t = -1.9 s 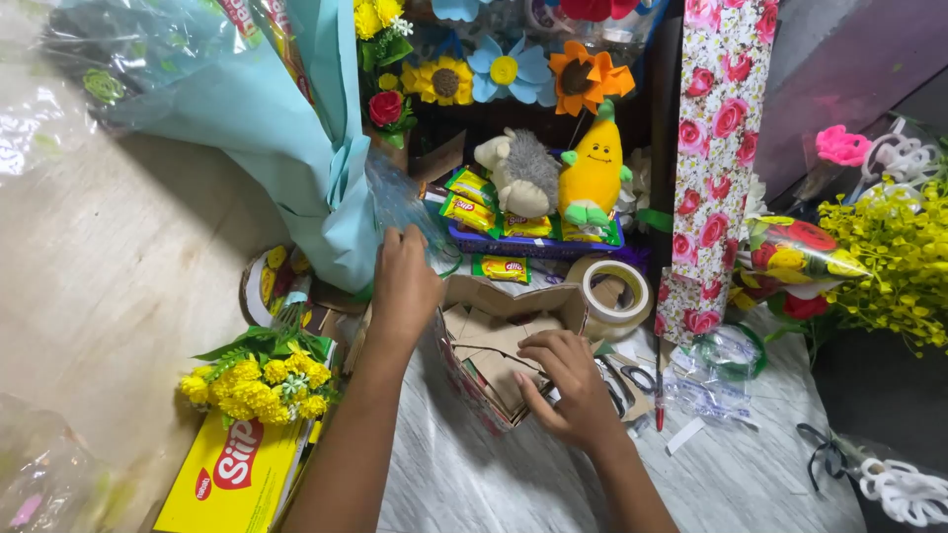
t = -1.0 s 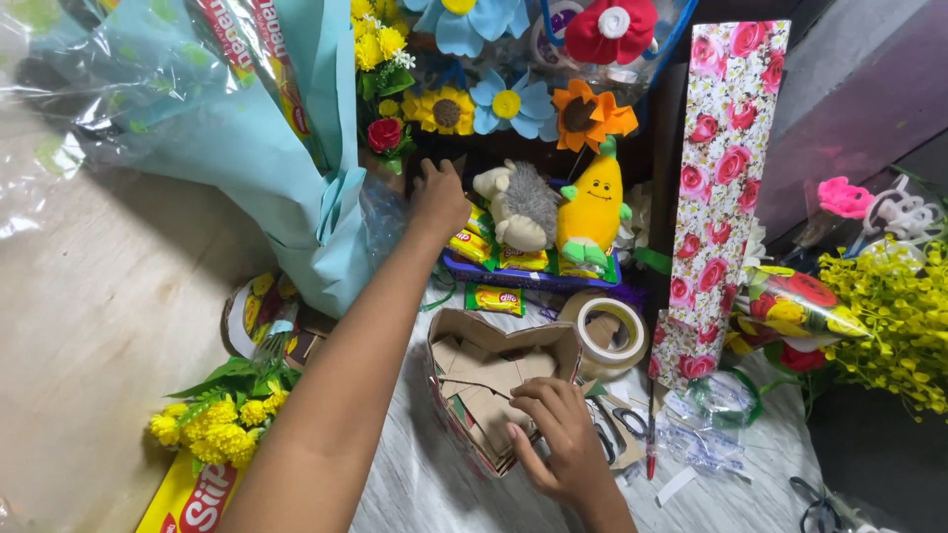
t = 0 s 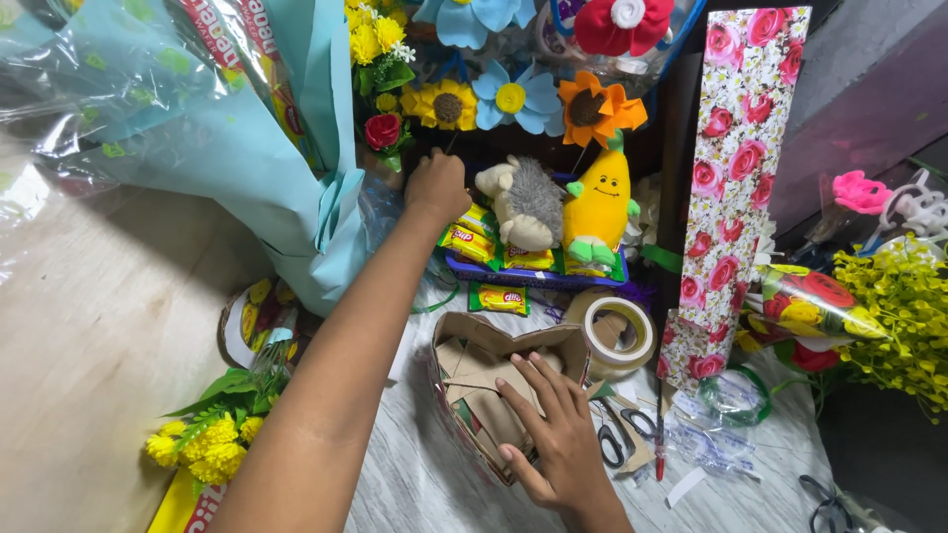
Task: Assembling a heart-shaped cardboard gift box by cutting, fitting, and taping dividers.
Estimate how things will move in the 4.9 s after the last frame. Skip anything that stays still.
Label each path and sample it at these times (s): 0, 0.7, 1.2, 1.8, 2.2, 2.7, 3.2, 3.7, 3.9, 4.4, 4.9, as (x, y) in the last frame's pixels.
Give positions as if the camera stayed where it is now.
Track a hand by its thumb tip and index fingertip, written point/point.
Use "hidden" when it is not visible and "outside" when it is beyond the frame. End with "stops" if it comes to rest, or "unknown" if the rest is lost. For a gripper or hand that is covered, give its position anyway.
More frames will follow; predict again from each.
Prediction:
rectangular cardboard piece with red print on one side: (438, 170) (468, 170) (479, 203) (563, 353) (536, 365) (520, 370) (580, 335) (565, 339) (565, 340) (572, 341) (533, 367)
heart-shaped cardboard box: (502, 389) (502, 389) (502, 389) (502, 389) (502, 389) (502, 389) (501, 397) (504, 396) (501, 398) (510, 410) (510, 410)
left hand: (466, 192)/(452, 178) (439, 181)/(453, 190) (445, 193)/(459, 188) (513, 355)/(512, 330) (495, 384)/(492, 343) (452, 376)/(448, 314) (437, 359)/(450, 314) (442, 342)/(450, 311) (421, 331)/(447, 311) (414, 338)/(437, 311) (488, 388)/(460, 318)
right hand: (500, 442)/(495, 384) (511, 441)/(511, 388) (518, 439)/(523, 386) (565, 419)/(593, 369) (559, 430)/(578, 377) (566, 402)/(573, 374) (586, 386)/(618, 363) (561, 388)/(598, 364) (561, 387)/(594, 366) (596, 381)/(605, 369) (561, 402)/(570, 391)

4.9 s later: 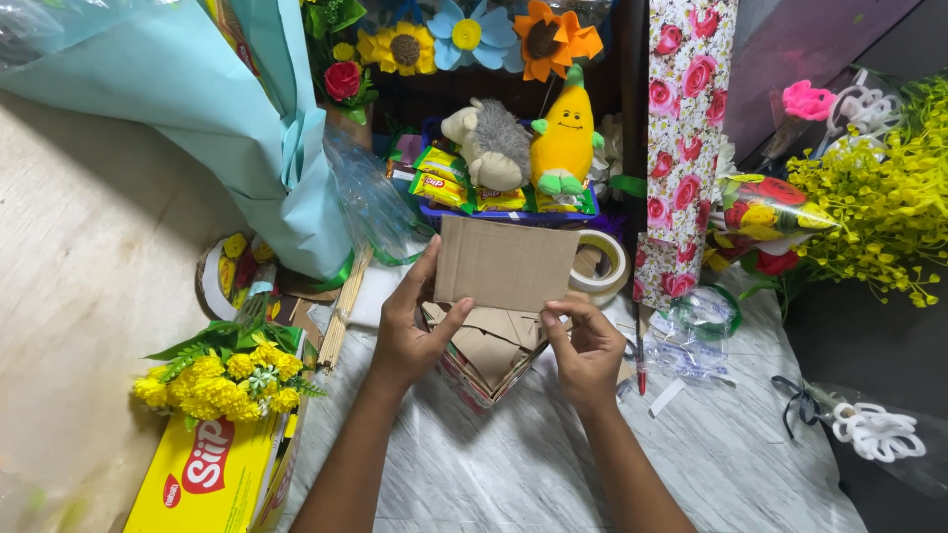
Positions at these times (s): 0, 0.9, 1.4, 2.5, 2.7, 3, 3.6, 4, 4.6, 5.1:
rectangular cardboard piece with red print on one side: (505, 265) (489, 263) (456, 242) (445, 244) (458, 247) (466, 251) (463, 255) (451, 250) (453, 252) (462, 264)
black-handled scissors: (628, 351) (628, 351) (628, 351) (628, 351) (628, 351) (628, 351) (605, 359) (602, 358) (614, 355) (636, 354)
curved cardboard scrap strip: (623, 371) (623, 371) (584, 313) (678, 295) (726, 294) (706, 304) (686, 355) stops
left hand: (468, 303)/(434, 238) (463, 295)/(467, 275) (441, 284)/(434, 260) (431, 288)/(420, 262) (446, 289)/(435, 263) (451, 292)/(442, 268) (449, 291)/(444, 268) (435, 285)/(440, 268) (434, 285)/(446, 259) (463, 296)/(449, 268)
right hand: (540, 314)/(547, 303) (608, 355)/(601, 332) (600, 341)/(593, 327) (655, 294)/(658, 289) (709, 310)/(721, 302) (700, 304)/(744, 291) (591, 379)/(606, 342) (603, 372)/(613, 339) (622, 358)/(625, 335) (636, 351)/(651, 320)

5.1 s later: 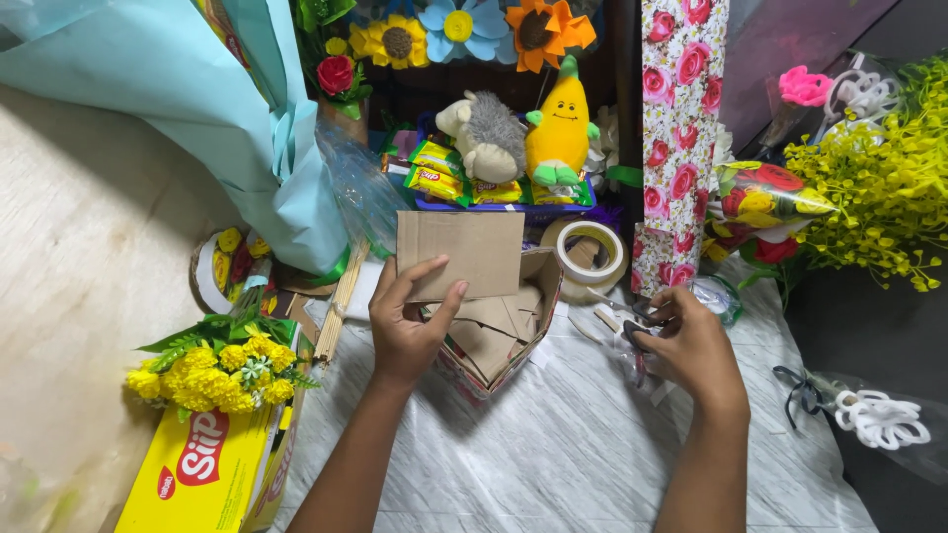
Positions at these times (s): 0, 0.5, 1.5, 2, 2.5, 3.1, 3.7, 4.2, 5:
rectangular cardboard piece with red print on one side: (459, 255) (487, 268) (476, 259) (509, 278) (500, 269) (481, 296) (478, 305) (477, 301) (471, 290)
black-handled scissors: (631, 332) (646, 288) (597, 291) (586, 309) (585, 297) (607, 296) (592, 355) (593, 361) (579, 362)
left hand: (461, 287)/(446, 258) (488, 303)/(481, 287) (455, 289)/(469, 273) (481, 308)/(491, 288) (472, 292)/(441, 228) (449, 287)/(466, 280) (446, 299)/(473, 294) (435, 293)/(451, 260) (435, 292)/(444, 253)
right hand: (637, 343)/(653, 312) (620, 291)/(662, 261) (560, 295)/(596, 276) (548, 320)/(582, 291) (552, 311)/(579, 286) (586, 313)/(616, 293) (603, 380)/(608, 360) (605, 385)/(610, 364) (476, 350)/(464, 255)

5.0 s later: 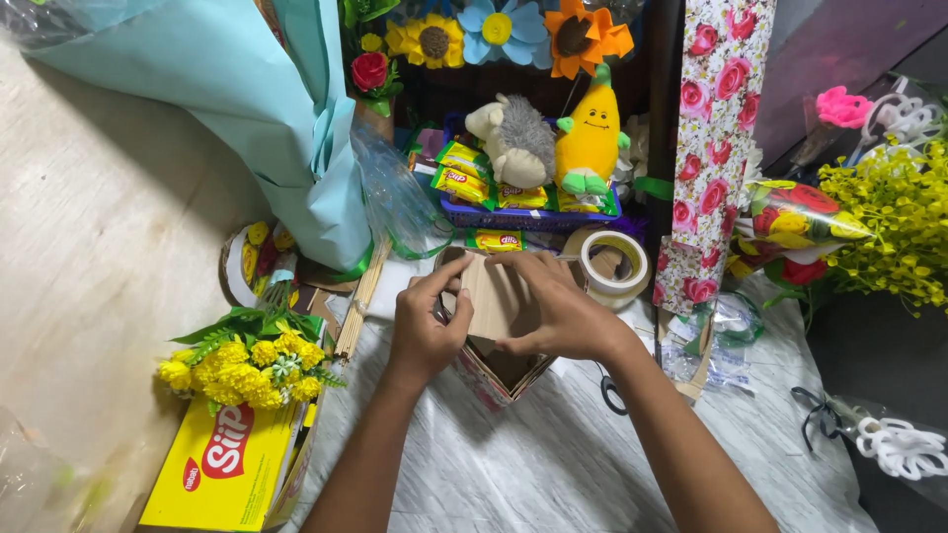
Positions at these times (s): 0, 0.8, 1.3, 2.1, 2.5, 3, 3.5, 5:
rectangular cardboard piece with red print on one side: (496, 298) (519, 271) (523, 277) (509, 310) (503, 319) (487, 315) (479, 309) (485, 267)
left hand: (460, 297)/(471, 259) (485, 308)/(446, 230) (490, 303)/(504, 268) (450, 292)/(470, 252) (437, 280)/(466, 254) (440, 278)/(468, 260) (435, 276)/(462, 259) (503, 308)/(492, 264)
right hand: (499, 358)/(490, 262) (517, 323)/(513, 238) (537, 334)/(600, 239) (518, 364)/(521, 283) (516, 356)/(518, 292) (500, 359)/(499, 336) (505, 334)/(496, 316) (611, 404)/(620, 361)

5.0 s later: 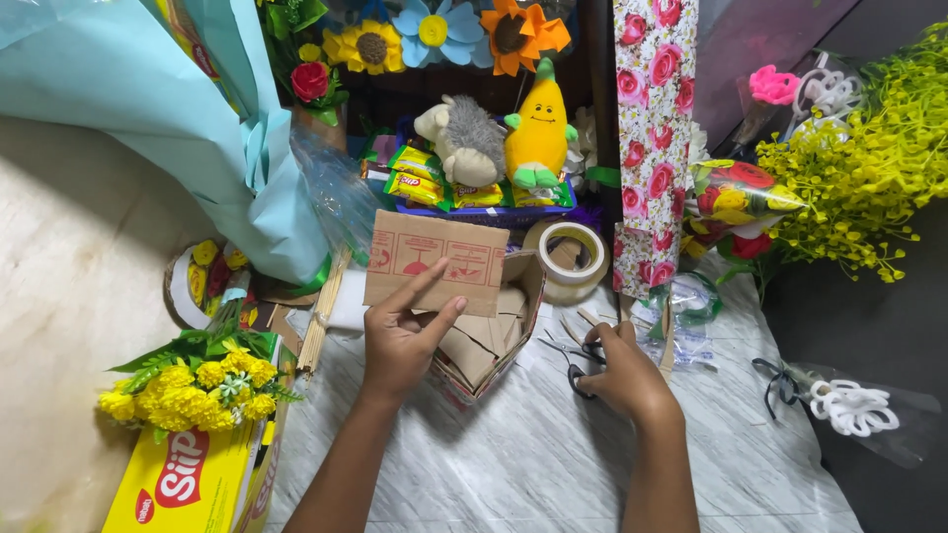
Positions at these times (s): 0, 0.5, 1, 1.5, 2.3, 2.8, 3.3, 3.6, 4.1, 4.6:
rectangular cardboard piece with red print on one side: (437, 264) (423, 258) (416, 256) (424, 261) (479, 284) (430, 265) (450, 274) stops
black-handled scissors: (581, 363) (569, 362) (571, 365) (593, 327) (543, 311) (503, 359) (500, 359) stops
left hand: (460, 303)/(444, 260) (451, 292)/(429, 253) (445, 291)/(431, 260) (457, 302)/(448, 269) (491, 321)/(494, 299) (467, 304)/(452, 276) (488, 319)/(478, 311) (487, 320)/(475, 305) stops
right hand: (582, 390)/(588, 347) (588, 387)/(580, 352) (593, 385)/(584, 340) (589, 345)/(610, 305) (511, 324)/(562, 278) (493, 363)/(519, 324) stops

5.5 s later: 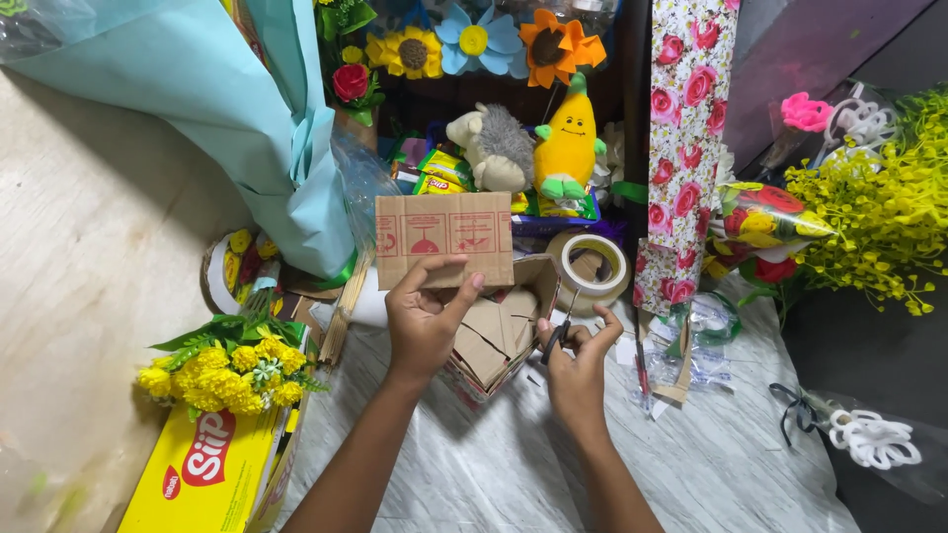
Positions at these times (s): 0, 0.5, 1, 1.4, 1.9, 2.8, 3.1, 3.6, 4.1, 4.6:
rectangular cardboard piece with red print on one side: (444, 240) (476, 261) (484, 264) (496, 274) (494, 276) (491, 274) (501, 280) (500, 281) (516, 290) (520, 292)
black-handled scissors: (563, 329) (571, 343) (541, 360) (544, 358) (543, 360) (537, 360) (545, 359) (543, 355) (554, 356) (564, 359)
left hand: (476, 279)/(461, 257) (505, 309)/(498, 278) (510, 311)/(505, 289) (524, 324)/(519, 316) (524, 325)/(517, 312) (519, 321)/(512, 305) (527, 333)/(521, 313) (528, 331)/(523, 317) (536, 342)/(533, 326) (540, 346)/(537, 334)
right hand: (545, 324)/(593, 312) (551, 353)/(584, 311) (523, 360)/(561, 332) (528, 361)/(562, 332) (527, 363)/(558, 331) (522, 361)/(569, 348) (528, 362)/(574, 344) (526, 361)/(574, 347) (536, 360)/(587, 339) (544, 355)/(592, 341)

